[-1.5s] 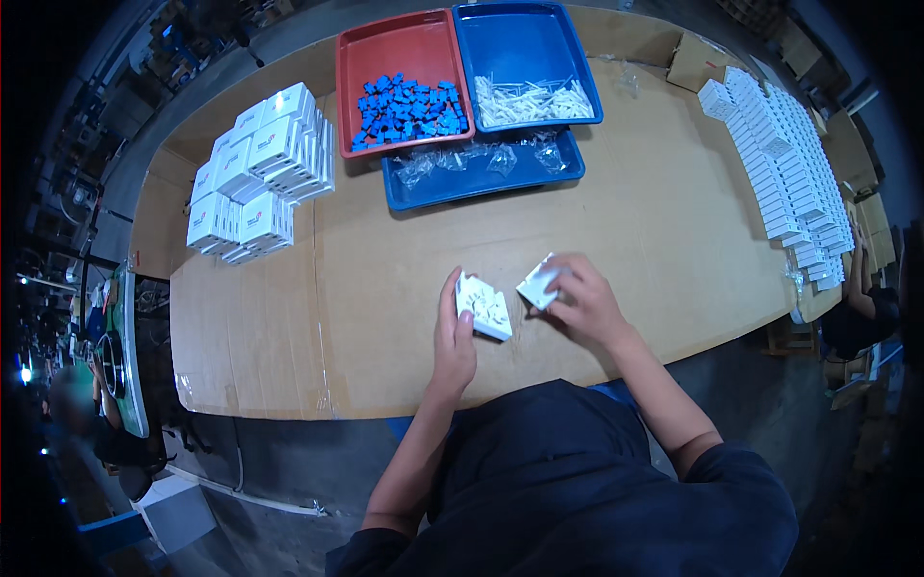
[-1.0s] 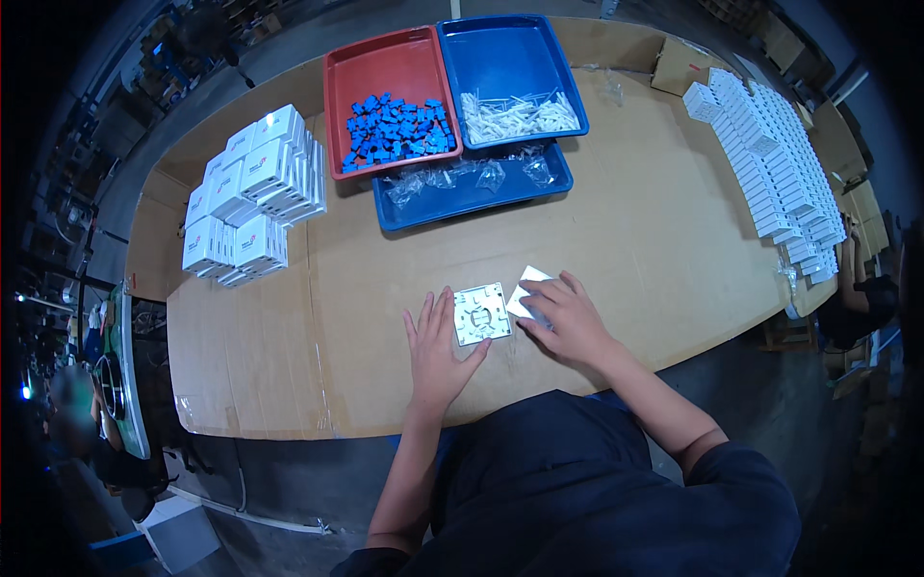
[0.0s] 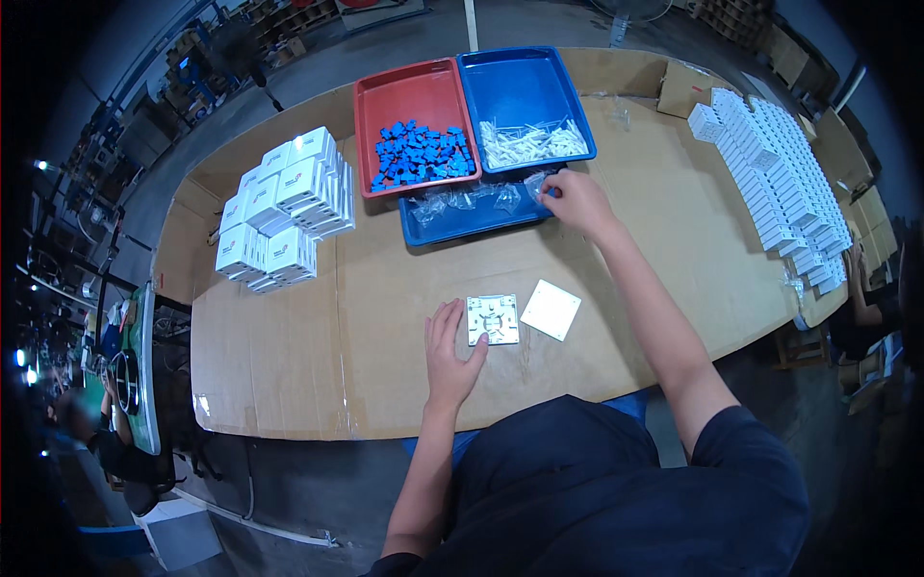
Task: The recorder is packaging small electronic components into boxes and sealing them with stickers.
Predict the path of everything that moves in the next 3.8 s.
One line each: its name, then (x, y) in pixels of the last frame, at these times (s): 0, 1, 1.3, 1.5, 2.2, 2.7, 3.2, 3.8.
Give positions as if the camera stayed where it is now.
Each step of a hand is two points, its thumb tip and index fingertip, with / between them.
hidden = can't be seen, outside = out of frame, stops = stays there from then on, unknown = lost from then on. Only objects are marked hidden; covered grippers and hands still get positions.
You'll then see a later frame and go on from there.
small clear zip bag: (540, 186) (482, 316) (476, 316) (485, 317) (489, 321) (504, 340) (509, 356) (510, 355)
left hand: (487, 338)/(464, 303) (458, 308)/(472, 300) (463, 308)/(470, 290) (481, 320)/(476, 287) (501, 328)/(479, 298) (524, 348)/(516, 311) (535, 364)/(537, 336) (513, 338)/(532, 337)
right hand: (551, 199)/(553, 195) (509, 317)/(503, 313) (506, 324)/(502, 325) (516, 320)/(510, 322) (518, 324)/(508, 311) (513, 351)/(504, 333) (519, 361)/(510, 359) (514, 361)/(519, 370)

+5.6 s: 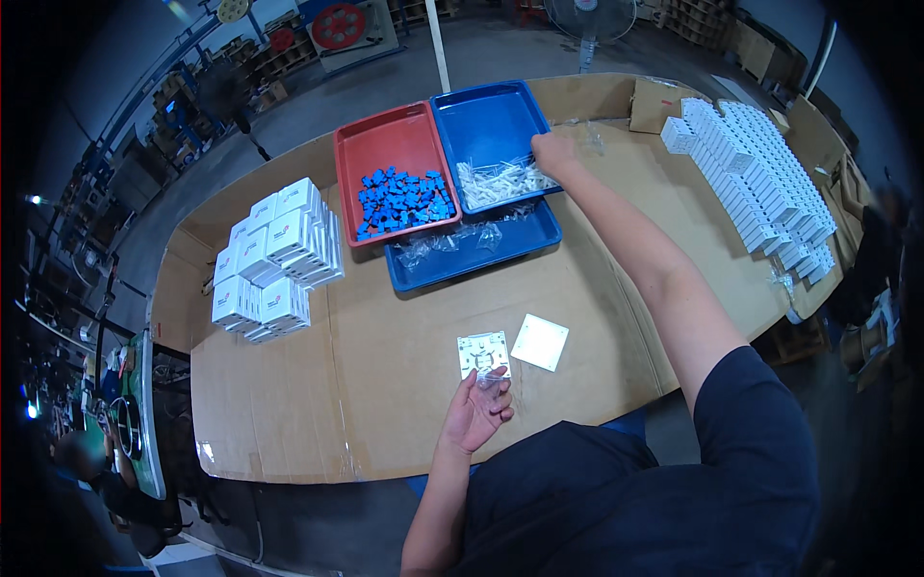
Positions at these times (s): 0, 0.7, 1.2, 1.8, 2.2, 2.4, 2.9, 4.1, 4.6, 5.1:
small clear zip bag: (491, 385) (494, 386) (507, 391) (511, 390) (508, 397) (513, 382) (504, 389) (510, 385) stops
small metal screw: hidden (531, 193) (511, 361) (511, 378) (509, 387) (508, 392) (506, 402) stops
white plastic wall plug: hidden hidden hidden hidden hidden hidden hidden (531, 157) (556, 240) (520, 361)
left hand: (472, 371)/(503, 370) (473, 372)/(506, 365) (485, 371)/(518, 368) (491, 371)/(521, 372) (492, 369)/(520, 366) (493, 367)/(520, 365) (487, 371)/(526, 369) stops
right hand: (540, 151)/(537, 152) (539, 190)/(535, 183) (518, 360)/(512, 354) (511, 376)/(505, 378) (495, 382)/(502, 391) (502, 372)/(504, 379) (538, 229)/(534, 227) (537, 164)/(535, 163) (565, 243)/(563, 239) (532, 355)/(527, 349)

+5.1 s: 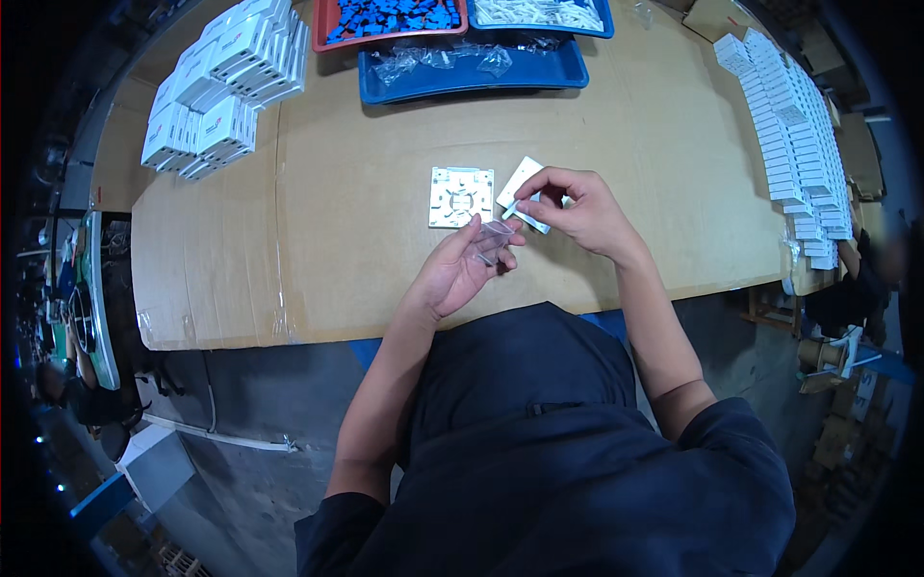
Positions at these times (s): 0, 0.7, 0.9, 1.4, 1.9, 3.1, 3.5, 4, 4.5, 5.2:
small clear zip bag: (491, 241) (494, 246) (490, 246) (492, 245) (488, 248) (489, 242) (485, 243) (489, 215) (503, 234) (502, 227)
white plastic wall plug: (510, 211) (488, 256) (487, 257) (486, 259) (484, 261) (484, 256) (483, 256) (487, 233) (497, 247) (496, 243)
thin clear splice sleeve: hidden hidden hidden hidden hidden hidden outside (513, 163) (504, 215) hidden
left hand: (470, 214)/(514, 226) (479, 218)/(513, 223) (478, 220)/(510, 218) (480, 227)/(511, 238) (464, 218)/(515, 229) (469, 214)/(516, 225) (465, 218)/(511, 222) (459, 190)/(504, 185) (478, 205)/(517, 205) (474, 207)/(508, 201)
right hand: (527, 206)/(522, 199) (498, 230)/(495, 239) (486, 237)/(489, 249) (495, 251)/(493, 252) (522, 93)/(515, 96) outside outside (522, 151)/(518, 142) (513, 215)/(507, 212) (498, 204)/(488, 215)

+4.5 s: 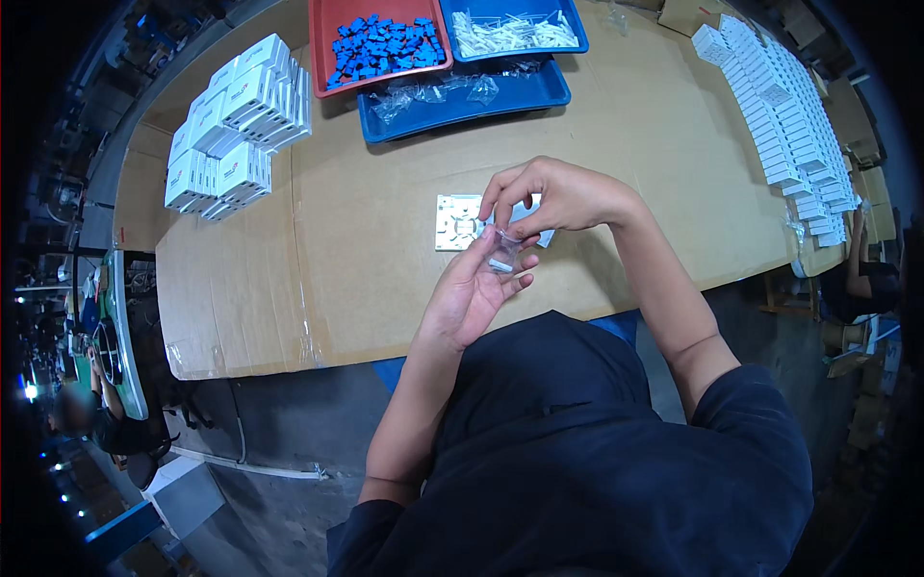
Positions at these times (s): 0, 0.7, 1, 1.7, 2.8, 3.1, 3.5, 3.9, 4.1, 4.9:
small clear zip bag: (504, 252) (502, 246) (500, 251) (490, 267) (487, 266) (495, 255) (498, 248) (509, 257) (506, 253) (500, 244)
white plastic wall plug: (500, 265) (499, 262) (497, 267) (490, 281) (488, 279) (493, 268) (498, 264) hidden hidden hidden
white plastic wall plug: hidden hidden hidden hidden (537, 36) (529, 110) (503, 215) (512, 263) hidden hidden
left hand: (478, 229)/(514, 224) (475, 231)/(506, 222) (478, 236)/(507, 229) (468, 250)/(503, 244) (463, 247)/(502, 242) (480, 245)/(507, 229) (469, 227)/(507, 223) (486, 235)/(519, 237) (484, 234)/(516, 233) (493, 255)/(508, 223)
right hand: (509, 234)/(503, 232) (494, 225)/(489, 236) (494, 235)/(488, 246) (543, 57)/(545, 57) (554, 33)/(547, 35) (546, 110)/(543, 106) (517, 209)/(508, 201) (517, 243)/(509, 246) (514, 239)/(506, 245) (503, 234)/(492, 238)

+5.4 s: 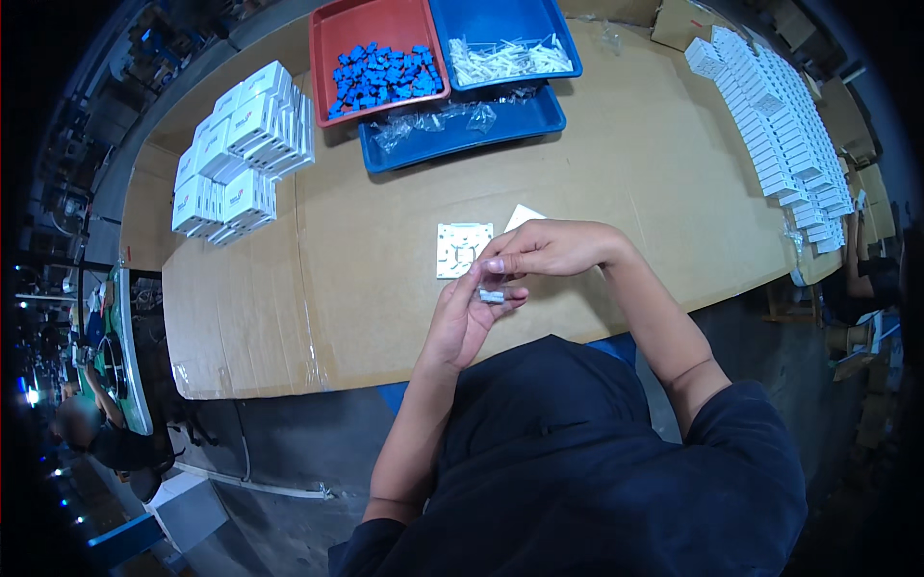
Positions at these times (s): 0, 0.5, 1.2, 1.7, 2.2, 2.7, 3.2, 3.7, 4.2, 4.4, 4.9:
small clear zip bag: (492, 284) (489, 278) (495, 290) (497, 293) (476, 249) (485, 265) (484, 272) (481, 269) (488, 255) (483, 261) (476, 260)
thin clear splice sleeve: hidden hidden hidden (524, 20) (494, 167) (497, 243) (485, 260) hidden hidden hidden hidden
left hand: (473, 264)/(503, 260) (474, 263)/(502, 253) (489, 277)/(510, 267) (488, 280)/(512, 274) (446, 235)/(482, 225) (459, 246)/(493, 244) (463, 250)/(493, 249) (464, 250)/(494, 250) (476, 257)/(488, 249) (467, 252)/(471, 241) (452, 254)/(460, 243)
right hand: (492, 269)/(483, 278) (514, 127)/(505, 127) (530, 58)/(525, 56) (524, 24)/(521, 23) (516, 163)/(506, 159) (514, 234)/(507, 225) (492, 253)/(486, 248) (498, 270)/(494, 267) (490, 246)/(488, 226) (490, 249)/(486, 222) (488, 245)/(484, 238)

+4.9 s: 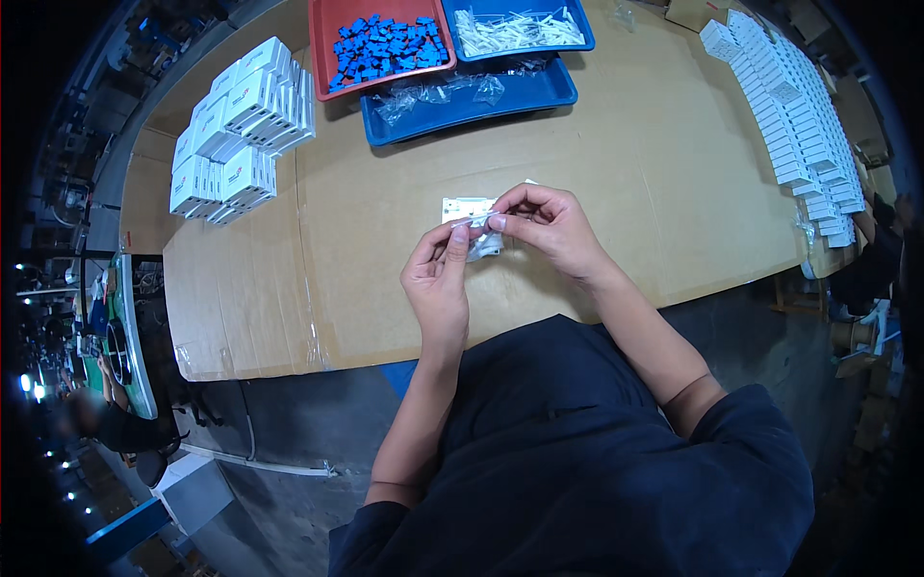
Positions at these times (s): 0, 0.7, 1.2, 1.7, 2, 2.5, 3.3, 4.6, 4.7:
left hand: (458, 230)/(466, 219) (453, 229)/(462, 219) (455, 230)/(463, 220) (459, 230)/(464, 221) (459, 233)/(465, 226) (472, 235)/(470, 225) (476, 237)/(476, 228) (470, 235)/(489, 230) (470, 234)/(486, 227)
right hand: (496, 222)/(491, 214) (496, 221)/(490, 214) (496, 221)/(493, 215) (492, 225)/(488, 217) (492, 229)/(488, 224) (491, 230)/(488, 224) (492, 233)/(488, 228) (508, 225)/(496, 219) (515, 225)/(500, 217)

